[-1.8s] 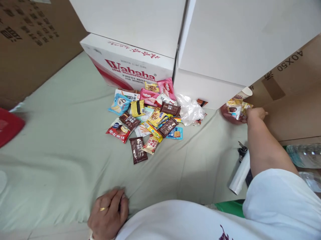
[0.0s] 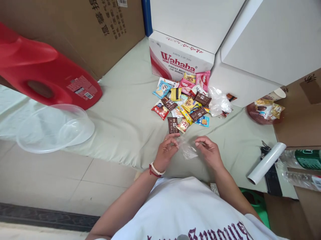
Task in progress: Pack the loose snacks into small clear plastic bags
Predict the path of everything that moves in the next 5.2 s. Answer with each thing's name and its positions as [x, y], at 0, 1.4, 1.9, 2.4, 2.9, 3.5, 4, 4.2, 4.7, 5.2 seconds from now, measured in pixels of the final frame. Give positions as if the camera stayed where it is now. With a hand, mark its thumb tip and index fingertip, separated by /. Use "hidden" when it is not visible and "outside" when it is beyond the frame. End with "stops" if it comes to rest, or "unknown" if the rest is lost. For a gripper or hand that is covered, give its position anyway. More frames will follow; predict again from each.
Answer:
clear plastic wrap sheet: [188, 148] [198, 162] [190, 149] [199, 150] [196, 147] [191, 145] [192, 147] [188, 149] [204, 152] [207, 153]
left hand: [180, 146]/[177, 148] [186, 147]/[181, 149] [174, 133]/[171, 137] [177, 138]/[174, 140] [193, 143]/[192, 144] [178, 133]/[175, 140] [180, 138]/[173, 140] [174, 137]/[166, 138] [194, 142]/[188, 142] [193, 145]/[195, 142]
right hand: [196, 144]/[196, 142] [196, 160]/[191, 158] [208, 140]/[207, 141] [208, 137]/[208, 139] unknown

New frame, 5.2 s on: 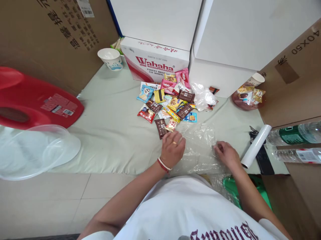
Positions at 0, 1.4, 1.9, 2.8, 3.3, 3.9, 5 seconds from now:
clear plastic wrap sheet: [198, 148] [185, 150] [181, 154] [183, 143] [174, 146] [182, 140] [170, 134]
brown snack packets: [186, 96] [193, 115] [185, 145] [185, 145] [178, 146] [181, 141] [171, 135]
left hand: [182, 143]/[183, 139] [176, 158]/[174, 144] [165, 177]/[173, 165] [164, 139]/[162, 137] [163, 140]/[162, 135] [172, 141]/[175, 144] [167, 144]/[164, 135]
right hand: [216, 145]/[216, 145] [192, 124]/[192, 117] [196, 167]/[191, 156] [184, 128]/[182, 120] [183, 147]/[178, 148] [180, 153]/[171, 151] [171, 147]/[169, 135]

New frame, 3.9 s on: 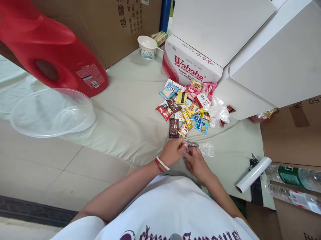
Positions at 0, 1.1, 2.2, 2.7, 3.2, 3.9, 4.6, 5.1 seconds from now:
clear plastic wrap sheet: [196, 147] [185, 138] [194, 153] [211, 148] [198, 157] [238, 139] [243, 127] [243, 127]
brown snack packets: [191, 147] [183, 138] [193, 153] [209, 150] [196, 158] [237, 140] [243, 127] [243, 127]
clear plastic bowl: [53, 112] [53, 112] [53, 112] [143, 130] [203, 158] [237, 139] [240, 127] [240, 127]
clear plastic wrap sheet: hidden hidden hidden hidden hidden hidden [215, 120] [198, 140]
left hand: [185, 146]/[186, 149] [178, 147]/[179, 137] [147, 137]/[141, 129] [128, 151]/[137, 149] [191, 166]/[190, 167] [158, 150]/[162, 146] [157, 151]/[161, 151] [195, 138]/[190, 141]
right hand: [187, 159]/[179, 154] [179, 151]/[181, 138] [197, 155]/[197, 149] [217, 150]/[213, 144] [196, 151]/[191, 152] [235, 156]/[230, 153] [217, 121]/[215, 121] [205, 144]/[202, 142]

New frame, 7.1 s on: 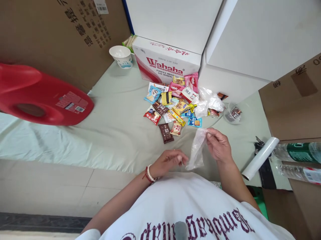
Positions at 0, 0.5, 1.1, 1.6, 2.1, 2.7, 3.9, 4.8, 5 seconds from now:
clear plastic wrap sheet: [197, 149] [189, 148] [188, 150] [188, 150] [186, 149] [188, 147] [192, 149] [196, 149] [193, 154]
left hand: [184, 158]/[188, 159] [187, 140]/[185, 140] [182, 140]/[182, 142] [187, 145]/[187, 147] [176, 138]/[174, 141] [184, 147]/[180, 145] [187, 155]/[186, 154] [173, 158]/[182, 154] [175, 161]/[177, 150]
right hand: [207, 135]/[204, 132] [191, 139]/[191, 138] [187, 140]/[187, 139] [190, 138]/[189, 136] [199, 139]/[198, 139] [201, 134]/[200, 134] [197, 145]/[197, 139] [206, 155]/[207, 153] [214, 159]/[215, 156]

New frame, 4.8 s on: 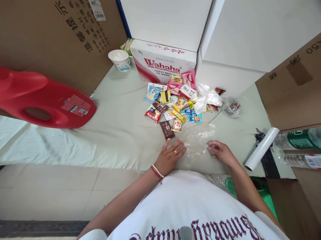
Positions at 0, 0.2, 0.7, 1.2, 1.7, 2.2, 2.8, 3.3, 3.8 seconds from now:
clear plastic wrap sheet: [197, 143] [195, 149] [198, 149] [184, 149] [185, 150] [189, 154] [187, 151] [187, 139] [187, 139]
brown snack packet: [167, 129] [167, 129] [162, 128] [159, 97] [174, 101] [186, 144] stops
brown snack packet: [160, 107] [160, 107] [160, 107] [157, 106] [173, 104] [186, 145] stops
left hand: [176, 153]/[184, 149] [177, 156]/[180, 146] [182, 165]/[180, 148] [180, 161]/[178, 146] [174, 157]/[170, 144] [171, 157]/[168, 144] [164, 173]/[168, 168] [167, 135]/[165, 138] [170, 137]/[167, 131]
right hand: [208, 148]/[208, 146] [216, 152]/[216, 150] [161, 135]/[167, 128] [159, 106]/[164, 102] [175, 115]/[172, 104] [190, 150]/[185, 141] [207, 171]/[203, 169] [206, 134]/[204, 132] [186, 126]/[184, 126]

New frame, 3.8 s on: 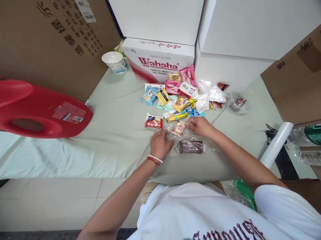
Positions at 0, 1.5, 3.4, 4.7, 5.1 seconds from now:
clear plastic wrap sheet: [191, 141] [199, 146] [236, 98] [233, 100] [233, 100]
brown snack packet: [191, 146] [199, 145] [236, 98] [233, 100] [233, 100]
brown snack packet: [191, 147] [199, 146] [236, 98] [233, 100] [233, 100]
clear plastic wrap sheet: hidden hidden hidden [190, 147] [182, 148]
left hand: [172, 140]/[168, 133] [191, 146]/[196, 141] [146, 171]/[151, 167] [165, 140]/[165, 140] [185, 152]/[184, 152]
right hand: [188, 127]/[187, 127] [207, 142]/[206, 143] [238, 88]/[241, 85] [201, 150]/[199, 149] [188, 153]/[189, 156]

